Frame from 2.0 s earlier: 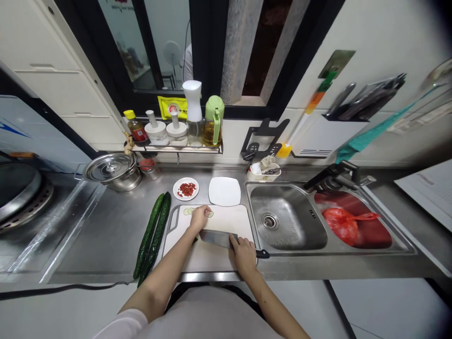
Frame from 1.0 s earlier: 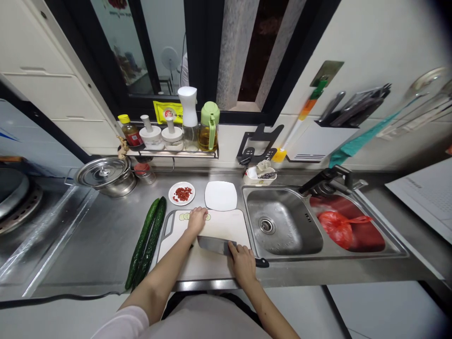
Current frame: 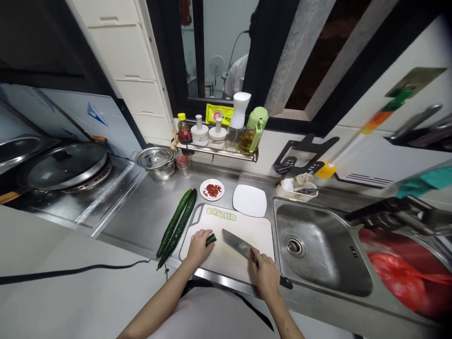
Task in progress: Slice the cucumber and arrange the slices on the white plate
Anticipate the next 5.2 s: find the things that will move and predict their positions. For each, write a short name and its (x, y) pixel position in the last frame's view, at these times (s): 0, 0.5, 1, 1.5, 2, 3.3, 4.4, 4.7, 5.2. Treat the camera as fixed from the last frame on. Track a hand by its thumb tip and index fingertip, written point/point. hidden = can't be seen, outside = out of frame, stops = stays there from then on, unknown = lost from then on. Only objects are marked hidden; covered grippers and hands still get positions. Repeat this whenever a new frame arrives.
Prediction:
kitchen knife with black handle: (246, 250) (247, 251) (247, 252) (250, 254) (260, 255) (241, 246) (232, 249) stops
short cucumber end piece: (210, 239) (197, 214) stops
round cucumber slice: (234, 218) (234, 218) (234, 218) (234, 218) (234, 217) (218, 232) stops
left hand: (211, 243)/(213, 232) (199, 218)/(197, 209) (199, 214)/(197, 207) (212, 218)/(210, 210) (233, 219)/(234, 215) (214, 229)/(216, 228) stops
right hand: (254, 258)/(253, 249) (254, 260)/(252, 250) (255, 261)/(254, 251) (259, 265)/(257, 253) (264, 267)/(267, 257) (247, 255)/(247, 258) (239, 256)/(241, 260) stops

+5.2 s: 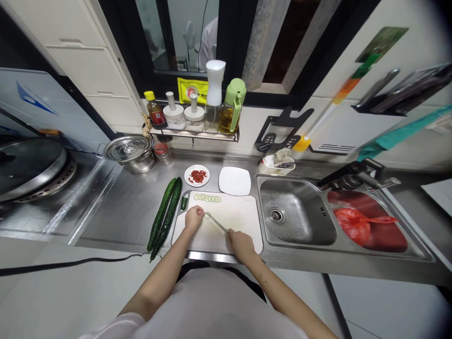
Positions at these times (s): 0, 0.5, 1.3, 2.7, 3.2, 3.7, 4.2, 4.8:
kitchen knife with black handle: (222, 228) (222, 228) (223, 229) (233, 230) (233, 229) (236, 227) stops
round cucumber slice: (208, 215) (208, 215) (208, 215) (195, 207) stops
left hand: (203, 213)/(203, 212) (203, 213)/(203, 212) (202, 213)/(203, 212) (193, 208)/(193, 206) (191, 206)/(191, 206) (208, 199)/(208, 197) (218, 198)/(219, 197) (212, 206)/(213, 206)
right hand: (230, 234)/(230, 235) (232, 235)/(230, 235) (236, 239)/(231, 238) (239, 238)/(238, 238) (239, 236)/(237, 239) (244, 236)/(242, 239) stops

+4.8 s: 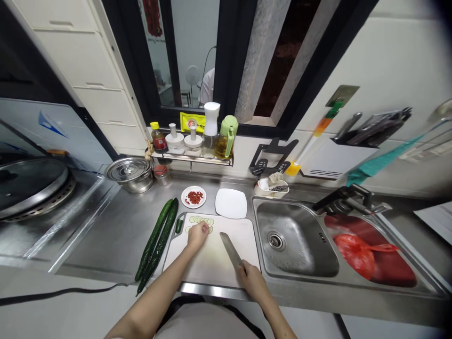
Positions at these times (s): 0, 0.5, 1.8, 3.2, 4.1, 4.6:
kitchen knife with black handle: (233, 254) (222, 252) (215, 252) (213, 250) (222, 253) (228, 244)
round cucumber slice: (210, 229) (200, 238) stops
left hand: (206, 229)/(208, 229) (195, 238)/(196, 236) (194, 237)/(194, 236) (194, 236)/(194, 235) stops
right hand: (241, 265)/(239, 268) (231, 262)/(232, 265) (226, 259)/(224, 260) (226, 259)/(223, 258) (231, 262)/(232, 264) (234, 255)/(236, 258)

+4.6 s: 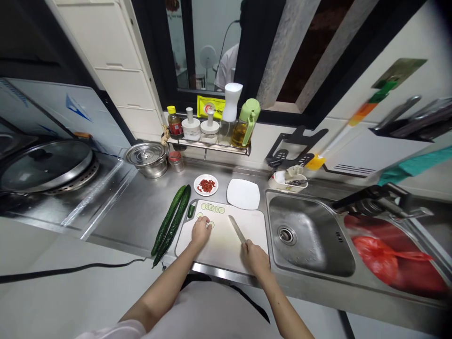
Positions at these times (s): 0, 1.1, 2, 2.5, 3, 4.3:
kitchen knife with black handle: (239, 234) (239, 233) (238, 232) (239, 234) (239, 234) (231, 239)
round cucumber slice: (212, 224) (200, 215) stops
round cucumber slice: (222, 210) (222, 210) (222, 210) (222, 210) (223, 211) (215, 224)
left hand: (209, 224)/(209, 223) (200, 217)/(199, 215) (198, 217)/(198, 216) (216, 210)/(217, 206) (221, 210)/(222, 208) (209, 222)/(209, 223)

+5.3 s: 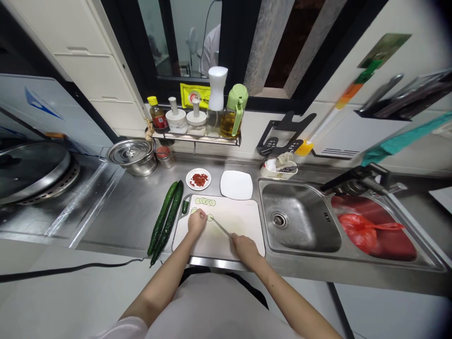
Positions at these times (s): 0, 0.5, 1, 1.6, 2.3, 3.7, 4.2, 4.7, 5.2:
kitchen knife with black handle: (225, 231) (225, 230) (223, 230) (225, 231) (236, 235) (234, 233) (234, 233) (240, 231) (241, 232)
round cucumber slice: (210, 218) (210, 218) (210, 218) (210, 218) (206, 217) (195, 212) hidden hidden hidden
left hand: (205, 216)/(205, 217) (205, 216)/(205, 217) (205, 216)/(205, 217) (205, 215)/(205, 215) (203, 218)/(204, 216) (190, 215)/(192, 213) (194, 212)/(195, 209) (212, 203)/(213, 199) (212, 203)/(213, 204)
right hand: (236, 241)/(234, 241) (236, 240)/(232, 239) (235, 238)/(231, 237) (238, 241)/(234, 239) (244, 244)/(241, 246) (242, 242)/(241, 244) (242, 241)/(240, 244) (248, 242)/(246, 246) (248, 242)/(247, 245)

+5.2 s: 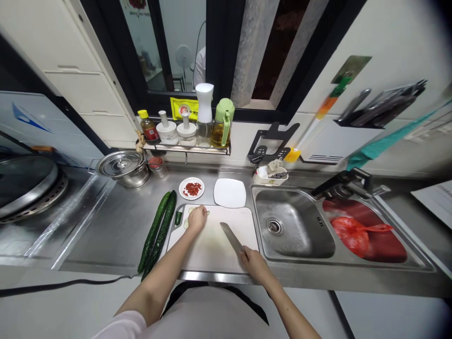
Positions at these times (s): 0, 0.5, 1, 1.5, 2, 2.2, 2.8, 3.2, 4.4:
kitchen knife with black handle: (234, 241) (231, 241) (222, 243) (221, 242) (220, 242) (220, 242) (219, 240) (219, 241) (231, 237)
round cucumber slice: (207, 213) (207, 228) stops
left hand: (205, 213)/(206, 213) (204, 228)/(204, 228) (198, 229)/(200, 229) (199, 228)/(200, 228) (199, 228)/(200, 228) (199, 228)/(200, 228) (199, 228)/(200, 228) (199, 228)/(201, 228) (203, 229)/(203, 226)
right hand: (242, 252)/(241, 255) (238, 252)/(238, 255) (233, 252)/(234, 253) (231, 251)/(232, 253) (233, 253)/(231, 252) (234, 252)/(230, 251) (232, 249)/(229, 248) (232, 250)/(228, 249) (240, 247)/(240, 248)

